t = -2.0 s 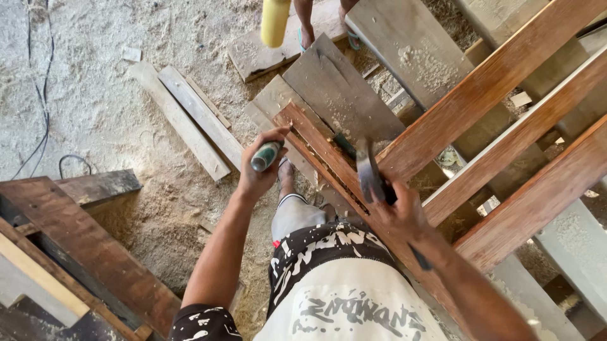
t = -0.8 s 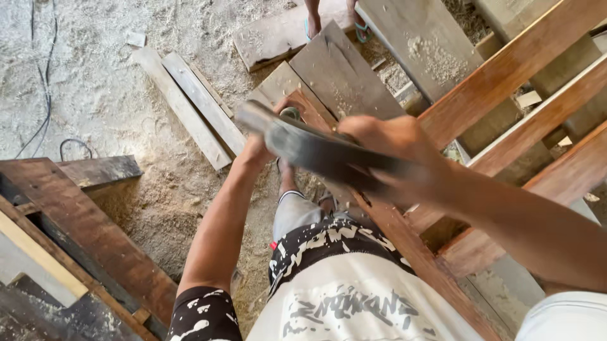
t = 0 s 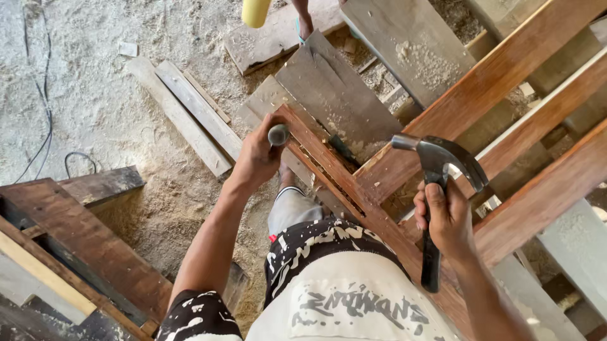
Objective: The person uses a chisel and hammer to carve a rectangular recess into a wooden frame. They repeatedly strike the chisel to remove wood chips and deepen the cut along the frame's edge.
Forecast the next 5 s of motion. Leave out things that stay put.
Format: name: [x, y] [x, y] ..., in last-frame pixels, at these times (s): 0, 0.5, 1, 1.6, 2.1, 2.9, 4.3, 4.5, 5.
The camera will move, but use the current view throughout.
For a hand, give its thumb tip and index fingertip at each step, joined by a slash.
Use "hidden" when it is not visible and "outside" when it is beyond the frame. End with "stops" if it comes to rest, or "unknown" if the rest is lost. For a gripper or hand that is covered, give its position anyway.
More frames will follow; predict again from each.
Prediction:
green-handled chisel: [279, 135] [266, 133] [275, 128] [281, 134] [288, 125] [284, 122] [273, 129] [277, 124] [295, 118]
black-handled claw hammer: [435, 189] [423, 184] [412, 186] [396, 163] [399, 152] [336, 138] [438, 164] [432, 167] [411, 151]
left hand: [286, 146]/[289, 127] [276, 144]/[284, 123] [283, 137]/[291, 121] [287, 134]/[293, 123] [288, 132]/[296, 116] [285, 133]/[295, 118] [281, 141]/[288, 118] [275, 137]/[294, 113] [293, 118]/[298, 113]
right hand: [432, 188]/[422, 194] [418, 189]/[409, 192] [404, 188]/[395, 193] [381, 187]/[384, 157] [383, 191]/[391, 173] [337, 156]/[344, 139] [435, 176]/[420, 179] [422, 179]/[410, 186] [360, 155]/[364, 144]

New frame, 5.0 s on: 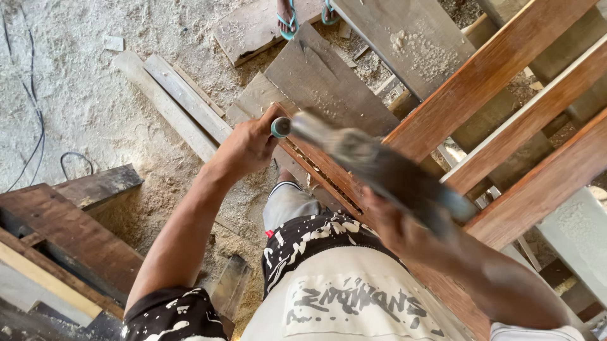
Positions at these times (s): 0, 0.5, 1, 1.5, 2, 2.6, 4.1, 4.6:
green-handled chisel: [281, 128] [277, 142] [275, 146] [249, 155] [314, 232] [321, 225] [312, 193] [312, 191]
black-handled claw hammer: [394, 178] [323, 165] [431, 209] [404, 253] [399, 242] [396, 235] [377, 272] [377, 333]
left hand: [278, 129]/[282, 123] [268, 146]/[278, 118] [276, 155]/[284, 142] [268, 163]/[270, 146] [322, 240]/[318, 229] [319, 229]/[332, 221] [326, 195]/[317, 186] [324, 193]/[318, 186]
right hand: [342, 178]/[349, 162] [322, 187]/[342, 173] [420, 210]/[412, 209] [390, 242]/[401, 235] [384, 234]/[397, 225] [325, 235]/[337, 223] [372, 267]/[367, 263] [337, 288]/[340, 284]

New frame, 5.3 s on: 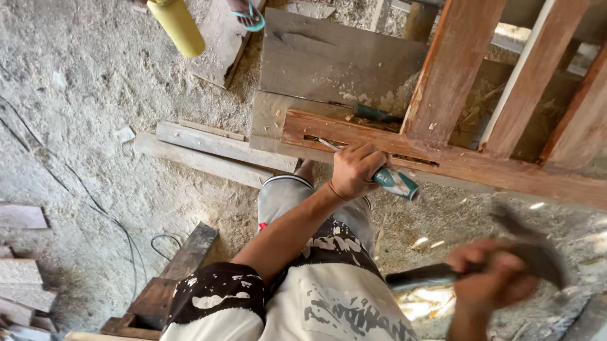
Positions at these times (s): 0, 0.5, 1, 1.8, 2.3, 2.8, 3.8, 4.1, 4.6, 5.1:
green-handled chisel: [381, 175] [389, 170] [387, 167] [307, 176] [418, 229] [379, 186] [368, 175] [377, 181] [376, 180] [375, 173]
black-handled claw hammer: [484, 265] [499, 266] [433, 231] [445, 235] [456, 243] [453, 242] [482, 262] [447, 236] [445, 249] [447, 238]
left hand: [388, 171]/[384, 164] [391, 168]/[386, 162] [385, 165]/[384, 158] [338, 172]/[328, 169] [428, 216]/[423, 209] [393, 170]/[377, 174] [387, 165]/[371, 162] [386, 162]/[375, 165] [380, 163]/[376, 159] [379, 164]/[371, 160]
right hand: [513, 254]/[499, 252] [530, 266]/[487, 254] [453, 224]/[446, 227] [465, 220]/[455, 220] [477, 227]/[471, 224] [467, 230]/[458, 235] [491, 253]/[484, 245] [453, 238]/[443, 244] [472, 233]/[459, 231] [460, 216]/[445, 217]

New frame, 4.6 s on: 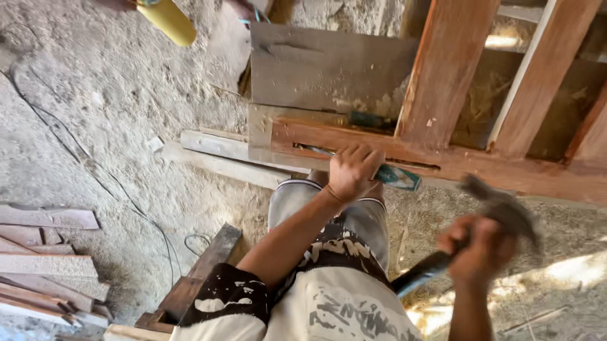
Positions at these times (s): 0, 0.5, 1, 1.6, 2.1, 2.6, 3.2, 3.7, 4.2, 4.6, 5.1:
green-handled chisel: [381, 172] [380, 165] [330, 226] [353, 209] [386, 200] [382, 190] [385, 181] [382, 183] [381, 184] [380, 186] [375, 178]
black-handled claw hammer: [465, 242] [469, 228] [476, 238] [458, 253] [482, 272] [489, 279] [510, 287] [524, 292] [519, 308] [511, 311] [438, 246]
left hand: [385, 154]/[378, 150] [383, 156]/[374, 152] [341, 192]/[328, 197] [349, 204]/[347, 201] [399, 197]/[390, 187] [398, 187]/[385, 179] [401, 176]/[389, 170] [394, 181]/[385, 174] [389, 179]/[386, 173] [388, 177]/[382, 174] [385, 176]/[377, 172]
right hand: [492, 222]/[480, 221] [482, 204]/[465, 205] [502, 212]/[491, 213] [467, 233]/[461, 228] [503, 255]/[496, 260] [507, 263]/[494, 264] [535, 283]/[535, 277] [510, 266]/[496, 260] [535, 277]/[511, 265] [500, 269]/[476, 259] [439, 235]/[439, 239]

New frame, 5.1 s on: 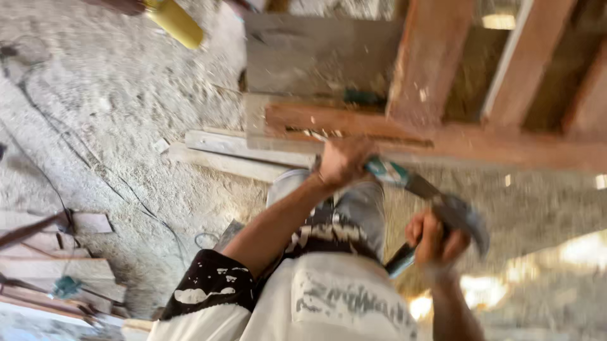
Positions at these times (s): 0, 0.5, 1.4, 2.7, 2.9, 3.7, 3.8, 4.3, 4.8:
green-handled chisel: [373, 166] [312, 172] [396, 198] [370, 171] [372, 172] [379, 168] [374, 167] [315, 175] [381, 161]
black-handled claw hammer: [436, 232] [497, 255] [492, 254] [451, 237] [500, 286] [454, 247] [439, 229] [498, 238] [500, 251]
left hand: [383, 164]/[374, 160] [329, 179]/[328, 169] [403, 189]/[394, 184] [382, 165]/[374, 160] [385, 164]/[374, 158] [384, 165]/[372, 153] [382, 163]/[372, 153] [343, 166]/[334, 164] [381, 143]/[376, 143]
right hand: [437, 221]/[439, 226] [526, 246]/[512, 246] [514, 245]/[508, 241] [470, 239]/[445, 231] [549, 289]/[515, 274] [469, 227]/[458, 225] [457, 220]/[450, 219] [533, 236]/[526, 229] [533, 235]/[511, 232]

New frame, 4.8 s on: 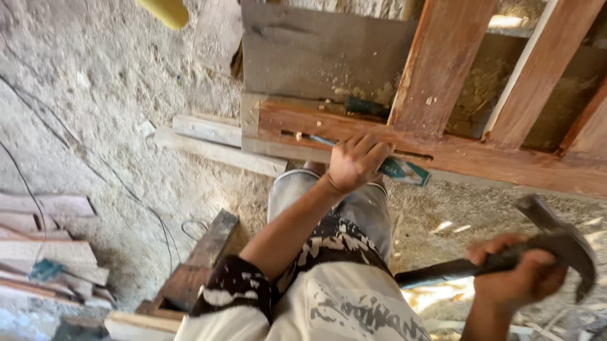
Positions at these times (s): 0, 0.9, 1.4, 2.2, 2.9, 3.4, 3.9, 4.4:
green-handled chisel: [388, 166] [391, 156] [386, 160] [301, 138] [315, 176] [400, 179] [392, 181] [393, 173]
black-handled claw hammer: [501, 262] [437, 212] [462, 224] [481, 227] [471, 233] [503, 248] [507, 252] [506, 258]
left hand: [389, 147]/[383, 147] [390, 143]/[389, 140] [385, 147]/[380, 142] [312, 135]/[291, 125] [319, 181]/[310, 179] [408, 177]/[405, 165] [407, 176]/[397, 167] [408, 168]/[399, 160]
right hand: [536, 250]/[512, 243] [468, 196]/[457, 200] [488, 200]/[467, 207] [515, 208]/[485, 212] [496, 216]/[482, 213] [537, 232]/[513, 233] [546, 244]/[518, 236] [540, 253]/[524, 243]

